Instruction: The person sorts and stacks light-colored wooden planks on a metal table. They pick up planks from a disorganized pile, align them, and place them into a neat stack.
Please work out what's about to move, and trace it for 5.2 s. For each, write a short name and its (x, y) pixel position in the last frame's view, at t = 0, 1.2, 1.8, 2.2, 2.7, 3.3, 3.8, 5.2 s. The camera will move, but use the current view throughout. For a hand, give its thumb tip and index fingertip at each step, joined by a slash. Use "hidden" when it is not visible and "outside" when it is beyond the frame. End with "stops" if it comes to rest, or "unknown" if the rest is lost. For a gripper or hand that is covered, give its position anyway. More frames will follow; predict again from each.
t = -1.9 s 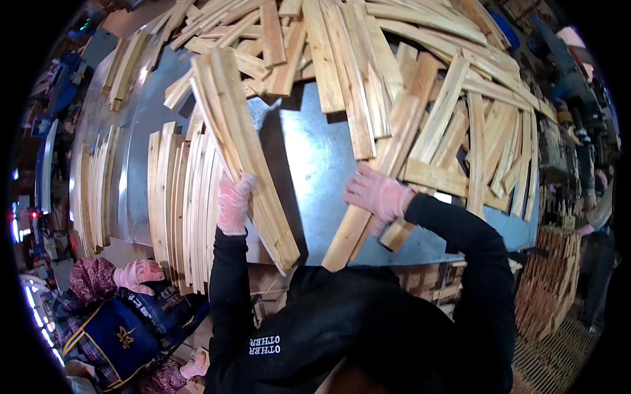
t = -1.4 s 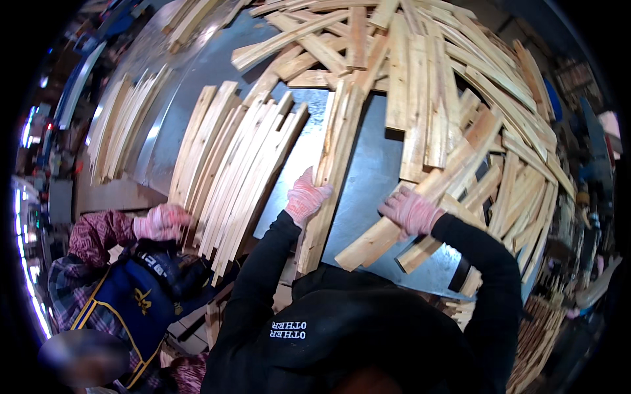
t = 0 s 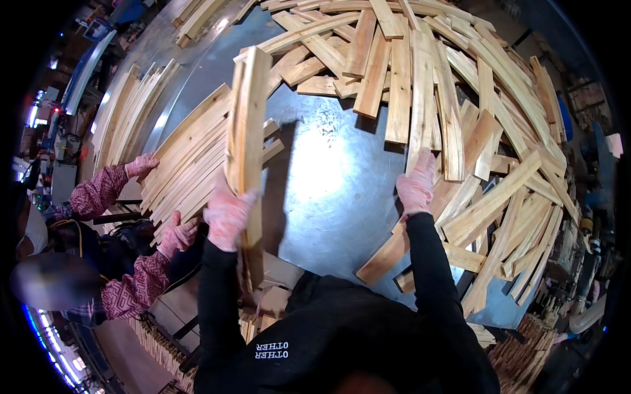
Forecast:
bundle of wooden planks: (248, 153) (243, 183) (243, 183) (243, 183) (243, 183) (253, 177) (257, 164) (334, 193)
small bunch of wooden planks: (422, 113) (388, 156) (396, 165) (400, 168) (397, 174) (329, 201) hidden hidden
reddish wooden plank: (444, 192) (444, 192) (444, 192) (444, 192) (444, 192) (444, 192) (444, 192) (396, 189)
left hand: (258, 188)/(230, 166) (372, 191)/(374, 191) (384, 207)/(367, 189) (393, 213)/(383, 189) (376, 239)/(373, 216) (253, 228)/(217, 213) (271, 226)/(239, 204) (338, 222)/(328, 215)
right hand: (404, 175)/(427, 151) (377, 245)/(402, 217) (441, 154)/(463, 136) (414, 227)/(425, 206) (378, 235)/(392, 209) (337, 159)/(328, 164) (272, 211)/(274, 198) (367, 203)/(398, 189)

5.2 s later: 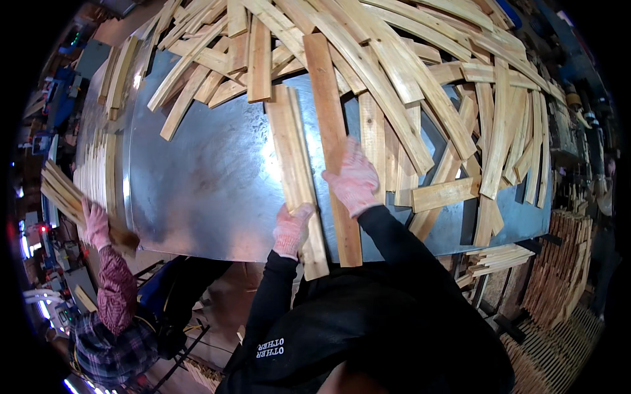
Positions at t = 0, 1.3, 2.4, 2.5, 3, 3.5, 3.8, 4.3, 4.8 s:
bundle of wooden planks: (296, 177) (283, 174) (232, 194) (204, 207) (197, 199) (171, 216) (158, 193) (141, 186) (120, 170)
reddish wooden plank: (333, 148) (257, 180) hidden hidden hidden hidden hidden hidden hidden
knotty pale plank: (373, 138) (373, 138) (213, 221) (184, 225) hidden hidden hidden hidden hidden
pale wooden plank: hidden (405, 130) (360, 125) (354, 118) hidden hidden hidden hidden hidden
bundle of pale wooden planks: hidden hidden hidden hidden hidden hidden hidden (258, 42) (269, 135)
left hand: (308, 204)/(299, 201) (301, 207)/(303, 199) (264, 225)/(258, 218) (238, 229)/(225, 225) (233, 242)/(196, 233) (193, 247)/(205, 235) (196, 233)/(175, 230) (177, 236)/(148, 226) (277, 170)/(283, 168)
right hand: (326, 172)/(352, 145) (355, 123)/(367, 96) (352, 134)/(365, 100) (340, 139)/(349, 101) (216, 185)/(228, 167) (198, 228)/(206, 201) (183, 220)/(188, 198) (256, 97)/(273, 78) (290, 116)/(302, 112)

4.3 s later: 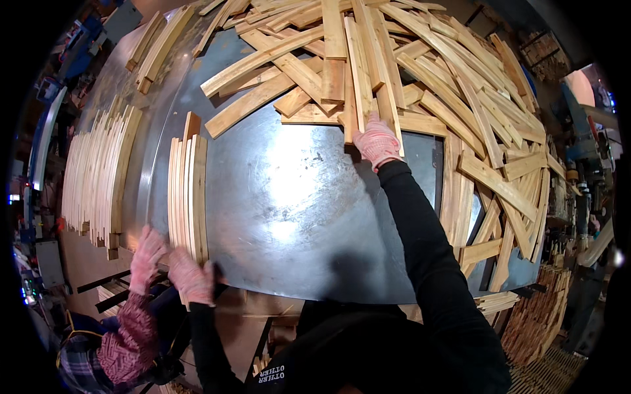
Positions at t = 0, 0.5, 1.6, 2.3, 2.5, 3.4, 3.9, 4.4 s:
bundle of wooden planks: (187, 197) (165, 169) hidden hidden hidden hidden hidden hidden
bundle of pale wooden planks: (360, 79) (353, 178) (358, 206) (368, 204) (368, 205) (379, 233) (370, 223) (390, 209)
short wooden plank: hidden hidden hidden hidden (398, 185) (412, 210) (393, 211) (362, 211)
left hand: (213, 264)/(178, 245) (363, 217)/(359, 213) (373, 268)/(366, 263) (373, 261)/(356, 243) (381, 272)/(343, 245) (356, 279)/(375, 273) (379, 278)/(341, 260) (380, 252)/(370, 241)
right hand: (351, 136)/(368, 122) (383, 167)/(388, 165) (495, 202)/(508, 178) (376, 191)/(380, 180) (385, 208)/(383, 201) (394, 237)/(392, 228) (376, 245)/(382, 231) (399, 246)/(408, 211)

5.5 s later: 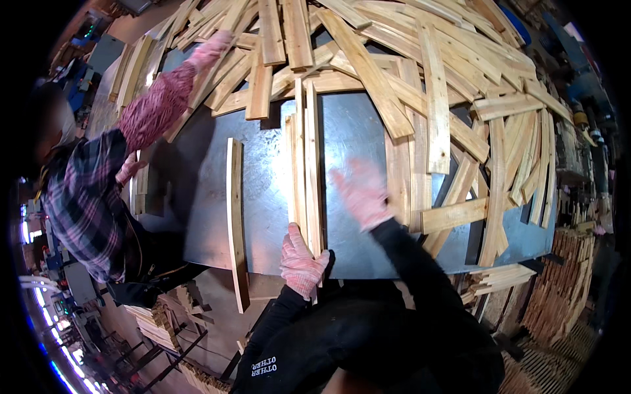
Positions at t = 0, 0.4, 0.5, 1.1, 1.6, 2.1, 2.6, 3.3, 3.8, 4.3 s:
bundle of pale wooden planks: (306, 172) (308, 184) (307, 202) stops
short wooden plank: (370, 74) (372, 72) (373, 72) (245, 213) (238, 214) (239, 228) stops
small bunch of pale planks: hidden hidden hidden (419, 90) (417, 65) (431, 175) (377, 169) (378, 190) (356, 179) (349, 170)
reddish wooden plank: hidden hidden hidden (421, 160) (421, 160) (421, 160) (421, 149) (396, 145) (372, 87) hidden
left hand: (326, 255)/(288, 226) (323, 252)/(284, 226) (280, 247)/(239, 233) (246, 266)/(233, 250) (272, 262)/(243, 247) (428, 211)/(421, 197) (375, 212)/(351, 202) (393, 236)/(345, 212) (378, 232)/(335, 215) (380, 227)/(350, 214)
right hand: (332, 169)/(354, 158) (396, 141)/(418, 107) (415, 153)/(438, 114) (242, 182)/(236, 182) (438, 132)/(449, 94) (433, 183)/(418, 180) (418, 163)/(432, 157) (384, 179)/(396, 164) (388, 106)/(390, 93) (361, 181)/(384, 152)

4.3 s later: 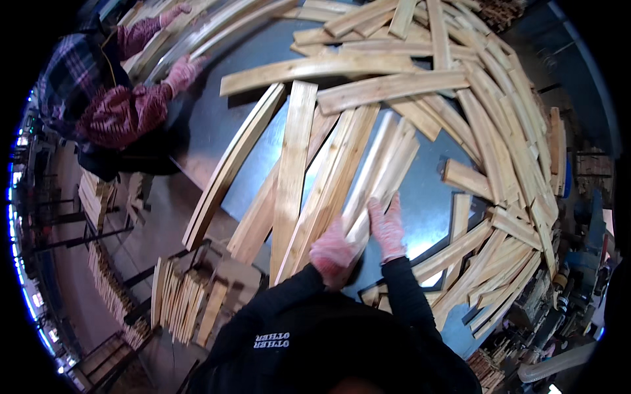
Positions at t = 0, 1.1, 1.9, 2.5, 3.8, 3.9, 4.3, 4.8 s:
bundle of pale wooden planks: (311, 187) (331, 188) (301, 161) (287, 160) (280, 166) stops
small bunch of pale planks: (373, 182) (350, 192) hidden hidden hidden hidden hidden hidden
bunch of long pale planks: hidden hidden (455, 118) (466, 136) (443, 126) (445, 127) (403, 151) (402, 161)
left hand: (359, 245)/(340, 217) (326, 205)/(290, 180) (314, 218)/(282, 172) (302, 217)/(270, 176) (420, 141)/(404, 149) (421, 149)/(406, 159) (405, 208)/(407, 200) (409, 209)/(407, 202)
right hand: (370, 197)/(402, 188) (336, 201)/(360, 187) (432, 158)/(450, 141) (358, 210)/(357, 196) (432, 190)/(456, 171) (432, 190)/(458, 171) (465, 173)/(483, 141) (434, 200)/(448, 177)

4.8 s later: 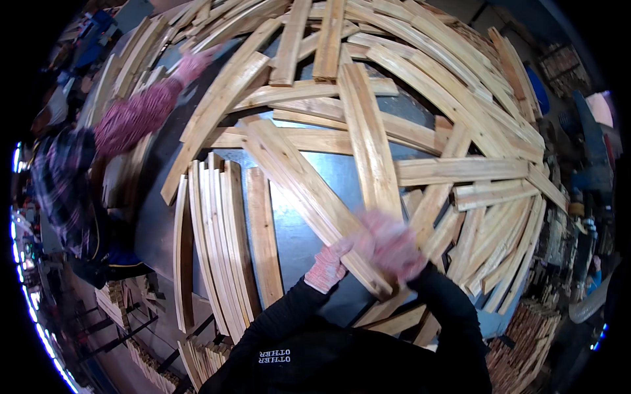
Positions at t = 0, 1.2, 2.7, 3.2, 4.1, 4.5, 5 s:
bundle of pale wooden planks: (219, 241) (219, 241) (219, 241) (238, 261) (250, 271) (250, 261) (231, 258)
bunch of long pale planks: (311, 202) (311, 226) (284, 255) (266, 266) (268, 288) (268, 278) (236, 304)
left hand: (345, 243)/(346, 232) (333, 282)/(307, 259) (290, 284)/(291, 276) (220, 297)/(218, 292) (251, 345)/(268, 329) (247, 341)/(270, 332) (245, 369)/(260, 358)
right hand: (366, 223)/(376, 188) (303, 240)/(328, 193) (291, 261)/(302, 241) (259, 273)/(279, 250) (220, 168)/(233, 129) (220, 167)/(232, 147) (205, 169)/(219, 165)

